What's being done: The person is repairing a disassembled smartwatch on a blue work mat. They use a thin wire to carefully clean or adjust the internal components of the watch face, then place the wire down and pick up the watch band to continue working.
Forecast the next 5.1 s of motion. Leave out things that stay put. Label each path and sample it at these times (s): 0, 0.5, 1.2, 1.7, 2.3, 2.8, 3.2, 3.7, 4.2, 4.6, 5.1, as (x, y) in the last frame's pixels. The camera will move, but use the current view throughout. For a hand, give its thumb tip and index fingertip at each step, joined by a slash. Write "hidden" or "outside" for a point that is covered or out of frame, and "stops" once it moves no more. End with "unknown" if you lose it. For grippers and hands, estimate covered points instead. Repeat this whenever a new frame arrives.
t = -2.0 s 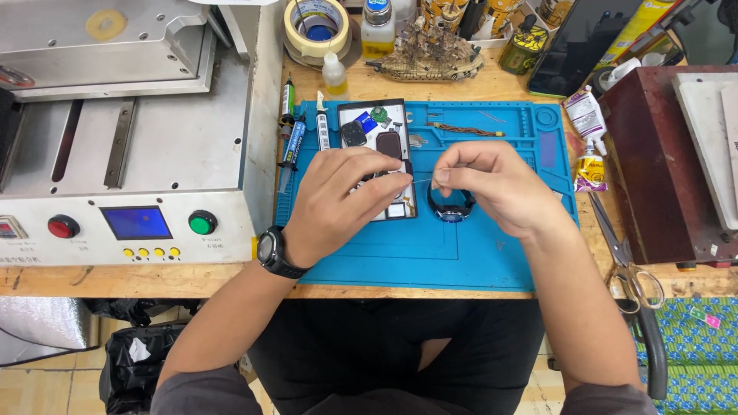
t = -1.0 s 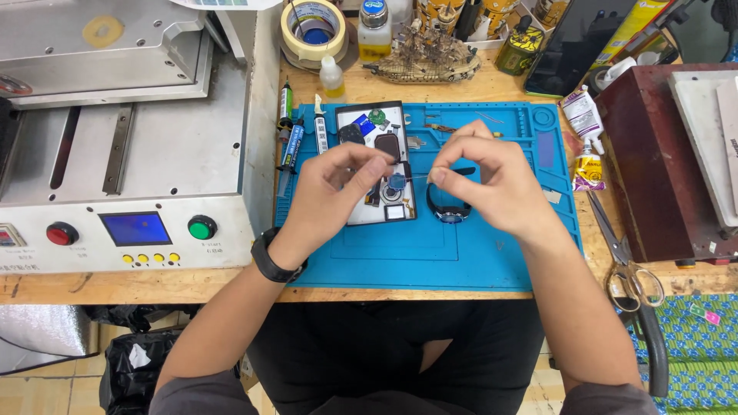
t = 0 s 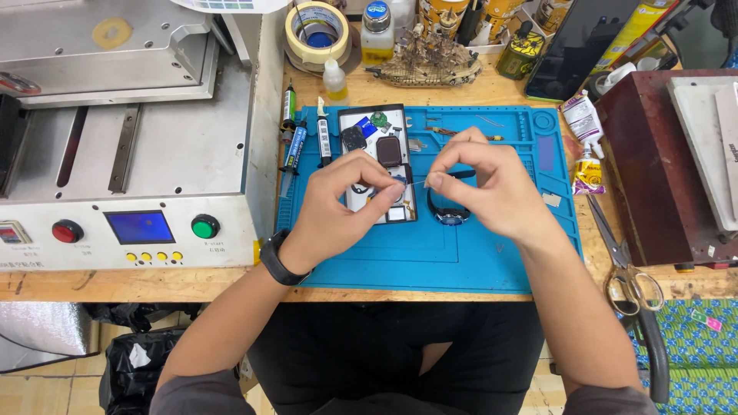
left hand: (399, 189)/(399, 187) (389, 170)/(396, 166) (399, 185)/(396, 183) (390, 169)/(391, 185) (393, 198)/(405, 196) (393, 195)/(403, 194) (394, 178)/(396, 172) (385, 180)/(395, 187) (390, 186)/(401, 176) (394, 192)/(401, 186) (394, 189)/(399, 187)
right hand: (430, 179)/(429, 182) (430, 172)/(430, 179) (432, 178)/(432, 187) (433, 175)/(433, 183) (432, 185)/(434, 198) (435, 182)/(434, 195) (430, 177)/(428, 183) (426, 183)/(428, 189) stops

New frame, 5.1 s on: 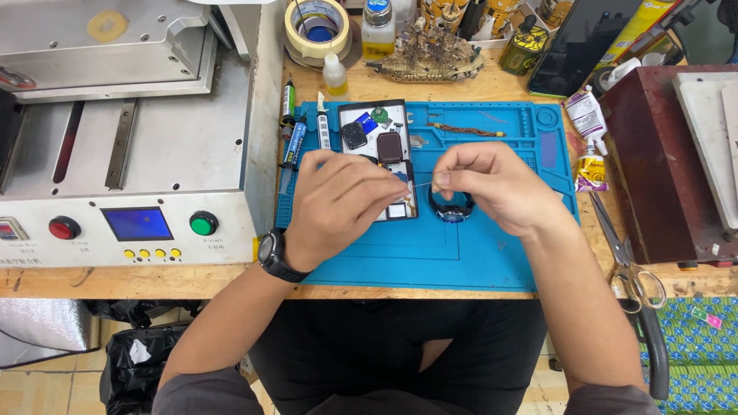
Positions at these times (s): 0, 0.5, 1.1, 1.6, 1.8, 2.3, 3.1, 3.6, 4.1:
left hand: (398, 187)/(404, 186) (393, 181)/(397, 187) (393, 189)/(404, 188) (391, 186)/(393, 191) (395, 175)/(396, 172) (393, 189)/(406, 187) (400, 189)/(399, 170) (395, 183)/(400, 179) (391, 169)/(396, 180)

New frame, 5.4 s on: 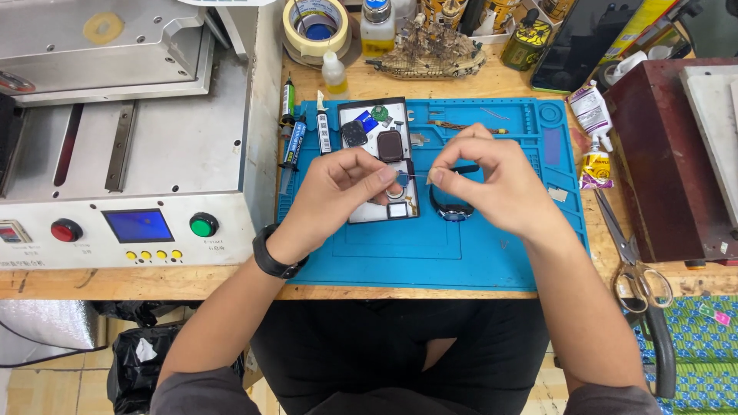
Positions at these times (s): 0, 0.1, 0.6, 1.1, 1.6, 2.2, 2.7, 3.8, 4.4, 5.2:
thin metal wire: (414, 176) (418, 174) (422, 186) (420, 179) (413, 184) (425, 186) (412, 177) (421, 182) (406, 175) (447, 208)
left hand: (394, 171)/(397, 175) (401, 188)/(398, 154) (388, 186)/(403, 185) (398, 180)/(400, 176) (389, 186)/(386, 197) (398, 186)/(403, 184) (390, 172)/(390, 181) (404, 181)/(401, 172) (382, 176)/(374, 191) (380, 179)/(362, 192)
right hand: (434, 175)/(434, 182) (437, 171)/(437, 181) (438, 183)/(436, 196) (436, 177)/(432, 187) (427, 180)/(438, 189) (444, 180)/(431, 190) (434, 175)/(432, 178) (432, 178)/(431, 189) (422, 170)/(432, 181) (467, 210)/(474, 216)

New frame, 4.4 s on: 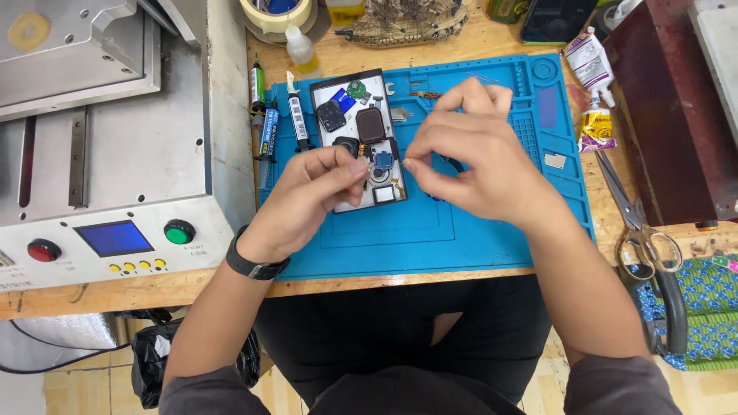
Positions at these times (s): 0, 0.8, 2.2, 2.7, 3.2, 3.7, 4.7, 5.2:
thin metal wire: (387, 164) (436, 193) (495, 214) (497, 216) (509, 221) (513, 244) outside outside
left hand: (362, 166)/(355, 184) (357, 172)/(342, 186) (483, 206)/(475, 212) (482, 206)/(480, 212) (481, 210)/(490, 215) (493, 241)/(485, 240) outside outside
right hand: (404, 156)/(416, 167) (458, 194)/(466, 200) (505, 221)/(504, 218) (505, 226)/(508, 218) (523, 227)/(523, 229) (535, 245)/(531, 245) outside (487, 407)/(490, 412)

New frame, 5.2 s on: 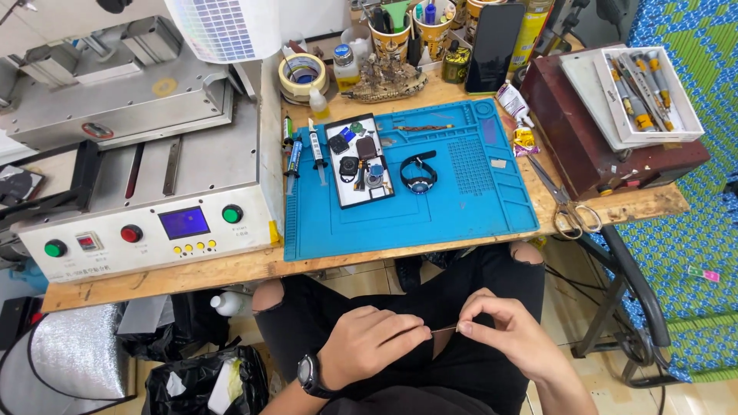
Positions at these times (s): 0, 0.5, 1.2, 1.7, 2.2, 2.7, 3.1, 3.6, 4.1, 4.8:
thin metal wire: (444, 330) (431, 293) (448, 300) (447, 299) (440, 292) (435, 296) (442, 254) (416, 141) (412, 159) (414, 161)
left hand: (414, 331)/(425, 330) (417, 294)/(417, 300) (430, 297)/(436, 293) (431, 296)/(434, 294) (427, 295)/(423, 301) (421, 303)/(415, 314) (383, 247)/(383, 250) (386, 147)/(379, 124) (409, 169)/(407, 151) (406, 163)/(405, 159)
right hand: (459, 326)/(462, 331) (448, 292)/(449, 296) (457, 301)/(459, 306) (455, 303)/(458, 308) (456, 289)/(453, 293) (452, 289)/(448, 289) (461, 252)/(461, 251) (432, 140)/(433, 138) (420, 154)/(423, 158) (418, 162)/(417, 157)

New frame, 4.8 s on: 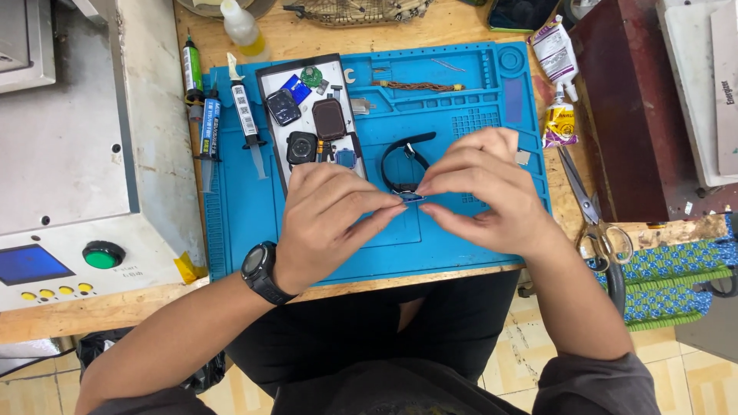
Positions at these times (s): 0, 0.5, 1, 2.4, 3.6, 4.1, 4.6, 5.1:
thin metal wire: (413, 202) (413, 198) (414, 191) (409, 194) (404, 200) (420, 209) (424, 231) (427, 228)
left hand: (398, 203)/(399, 202) (396, 201)/(398, 200) (391, 193)/(395, 193) (380, 194)/(380, 205) (381, 202)/(380, 222) (411, 227)/(410, 206) (419, 234)/(414, 225) (419, 231)/(415, 224)
right hand: (418, 199)/(418, 193) (425, 186)/(437, 205) (431, 178)/(446, 196) (442, 185)/(433, 181) (432, 193)/(432, 196) (429, 206)/(431, 207) (488, 214)/(488, 203) (475, 207)/(470, 210)

